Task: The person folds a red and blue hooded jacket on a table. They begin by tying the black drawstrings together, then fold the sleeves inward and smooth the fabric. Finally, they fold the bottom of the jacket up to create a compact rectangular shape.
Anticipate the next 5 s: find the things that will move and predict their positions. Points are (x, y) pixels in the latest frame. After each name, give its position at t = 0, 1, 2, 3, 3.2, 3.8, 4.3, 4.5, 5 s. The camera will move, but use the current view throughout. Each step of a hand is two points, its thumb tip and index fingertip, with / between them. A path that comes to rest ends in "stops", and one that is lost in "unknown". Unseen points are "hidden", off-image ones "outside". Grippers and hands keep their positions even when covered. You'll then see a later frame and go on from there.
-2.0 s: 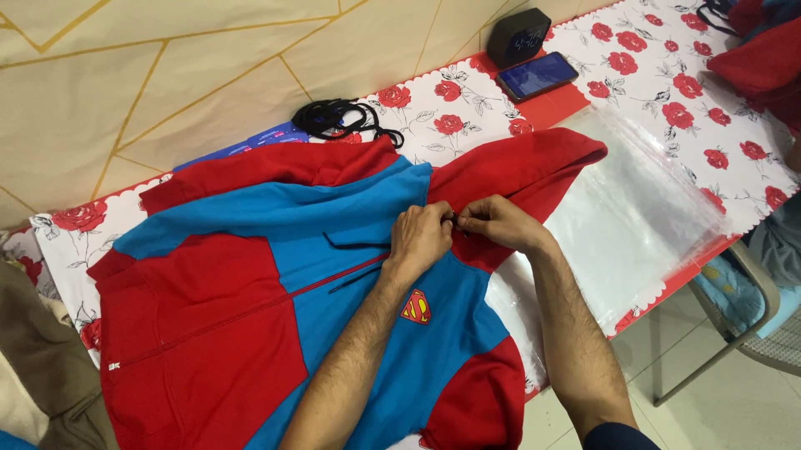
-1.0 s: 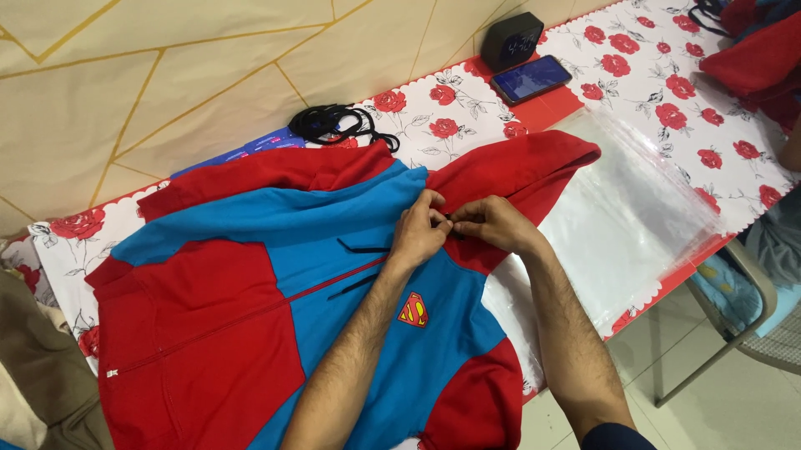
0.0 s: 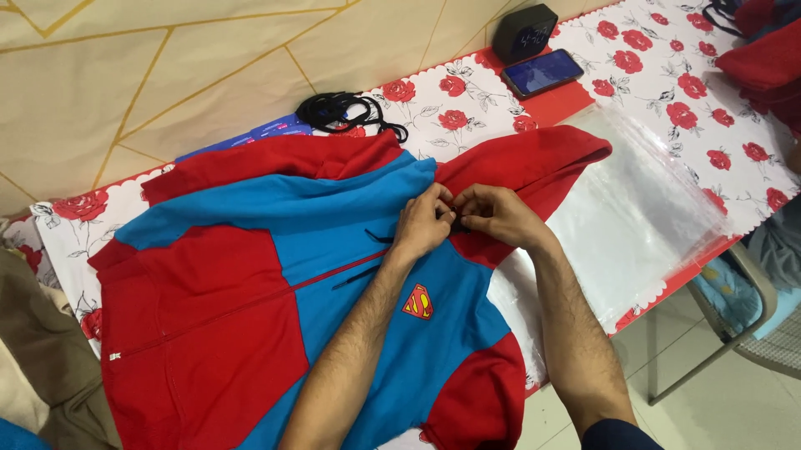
left hand: (451, 215)/(451, 199) (450, 216)/(452, 204) (447, 205)/(442, 205) (458, 201)/(463, 201) (463, 195)/(465, 198) (461, 193)/(463, 195) (460, 194)/(461, 194) stops
right hand: (461, 224)/(449, 208) (467, 210)/(469, 202) (477, 232)/(478, 237) (469, 215)/(470, 219) (467, 215)/(468, 218) (478, 190)/(476, 206) (484, 195)/(485, 202) (496, 203)/(497, 207) (507, 231)/(503, 221)

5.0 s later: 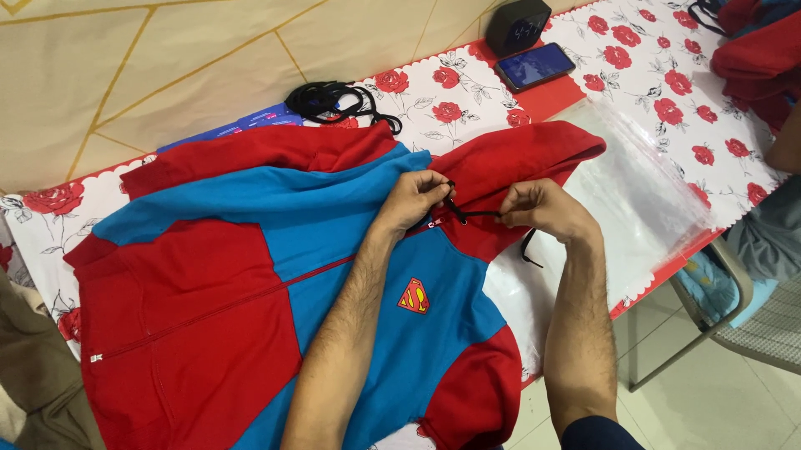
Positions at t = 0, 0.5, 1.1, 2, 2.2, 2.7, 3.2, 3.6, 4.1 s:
left hand: (450, 186)/(454, 187) (450, 181)/(453, 188) (449, 179)/(455, 184) (460, 201)/(469, 180) (457, 199)/(461, 180) (465, 197)/(467, 190) (457, 195)/(458, 184) (451, 201)/(463, 196) (449, 201)/(455, 205)
right hand: (501, 224)/(498, 214) (496, 204)/(501, 220) (473, 195)/(468, 189) (463, 199)/(461, 183) (461, 200)/(455, 190) (460, 188)/(455, 190) (463, 199)/(470, 179) (463, 203)/(466, 194) (466, 219)/(464, 212)

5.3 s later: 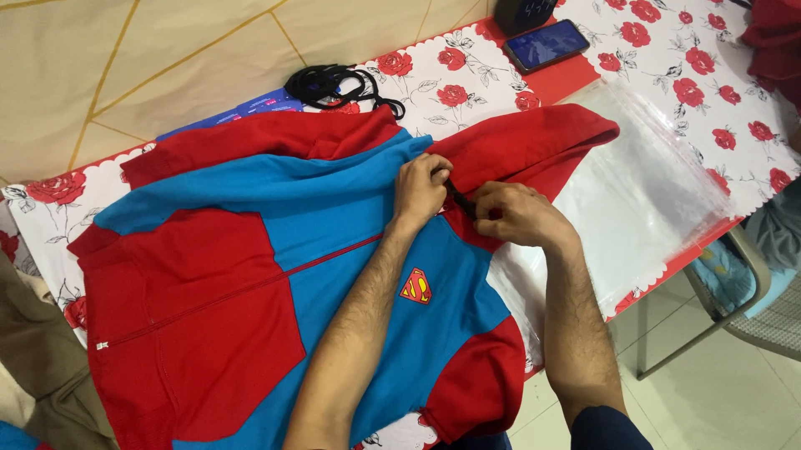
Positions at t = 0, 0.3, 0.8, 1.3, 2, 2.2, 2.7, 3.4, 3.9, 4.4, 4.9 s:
black jacket drawstring: (461, 200) (458, 201) (453, 208) (460, 206) (454, 199) (452, 195) (450, 198) (441, 191) stops
right hand: (467, 226)/(485, 229) (476, 234)/(481, 237) (475, 247)/(473, 247) (469, 231)/(477, 229) (473, 220)/(480, 217) (470, 214)/(481, 218) (471, 221)/(485, 224) (469, 216)/(478, 227) (472, 214)/(478, 229) (465, 219)/(476, 229) (470, 220)/(477, 234)

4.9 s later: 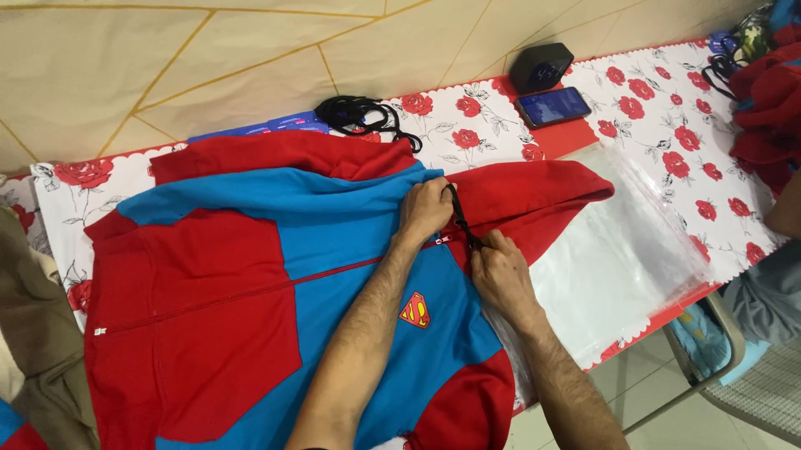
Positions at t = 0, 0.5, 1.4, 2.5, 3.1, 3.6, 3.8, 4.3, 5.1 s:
red and blue hooded jacket: (333, 271) (333, 271) (323, 268) (322, 266) (318, 270) (307, 270) (308, 268) (300, 273) (301, 273)
black jacket drawstring: (461, 221) (459, 228) (444, 224) stops
left hand: (449, 194)/(453, 199) (406, 189)/(415, 175) (329, 152)/(320, 134) (268, 162)/(262, 151) (169, 192)/(162, 186) (119, 214)/(122, 201) (116, 200)/(105, 181) (127, 195)/(94, 184) (169, 275)/(109, 257)
right hand: (473, 254)/(477, 267) (456, 252)/(482, 261) (408, 139)/(415, 135) (407, 131)/(411, 114) (325, 141)/(316, 132) (311, 142)/(307, 138) (312, 138)/(311, 132) (282, 167)/(279, 143) (237, 191)/(241, 170)

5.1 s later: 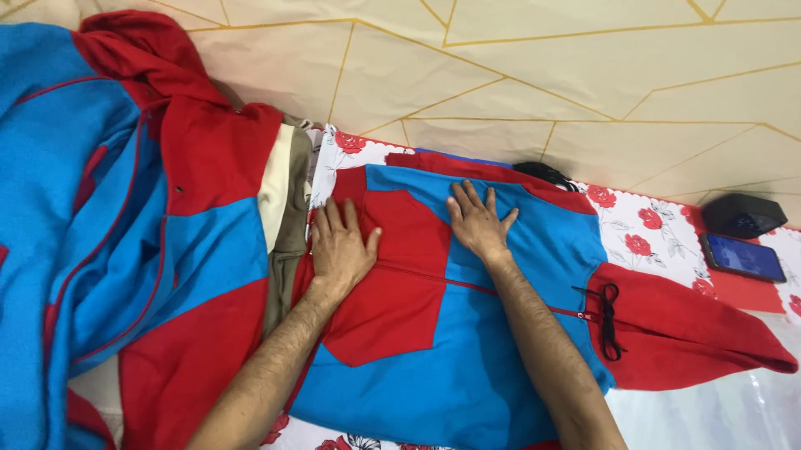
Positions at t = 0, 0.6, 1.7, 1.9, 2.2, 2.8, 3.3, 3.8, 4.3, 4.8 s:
left hand: (379, 234)/(352, 203) (336, 232)/(325, 205) (425, 237)/(412, 179) (394, 173)/(383, 160) (370, 174)/(368, 166) (390, 185)/(394, 164) (473, 231)/(465, 199) (522, 247)/(513, 211) (524, 245)/(513, 210) (528, 239)/(533, 213)
right hand: (450, 199)/(453, 186) (414, 235)/(428, 204) (508, 193)/(511, 186) (509, 192)/(514, 188) (511, 190)/(514, 186) (508, 197)/(517, 188) (497, 224)/(505, 200) (527, 234)/(557, 214) (531, 231)/(559, 209) (533, 230)/(542, 207)

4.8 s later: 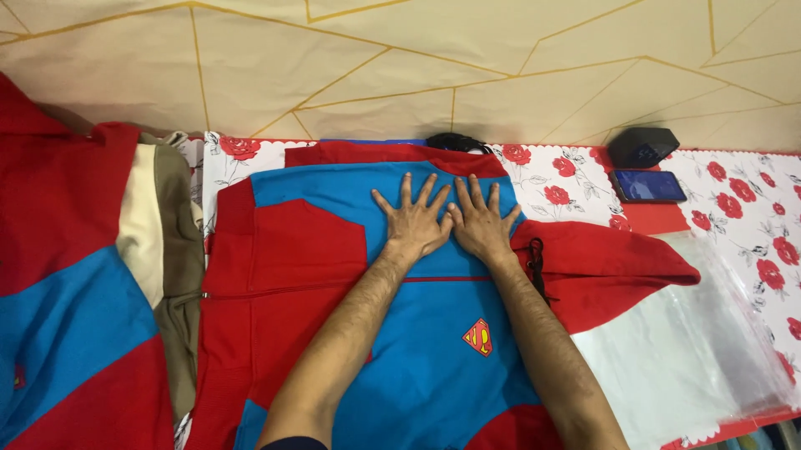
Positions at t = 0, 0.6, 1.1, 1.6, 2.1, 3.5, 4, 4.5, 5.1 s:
red and blue hooded jacket: (393, 280) (389, 280) (381, 280) (380, 278) (378, 278) (387, 283) (382, 284) (381, 292) (379, 291)
left hand: (448, 217)/(449, 188) (422, 204)/(420, 174) (377, 200)/(366, 175) (322, 193)/(314, 170) (313, 216)/(297, 191) (378, 239)/(356, 213) (363, 232)/(351, 207) (393, 277)/(388, 243) (378, 261)/(371, 229)
right hand: (451, 206)/(456, 180) (422, 192)/(426, 171) (393, 194)/(397, 175) (393, 193)/(397, 175) (379, 204)/(392, 183) (436, 221)/(458, 199) (446, 220)/(479, 199) (422, 266)/(427, 233) (418, 269)/(427, 232)

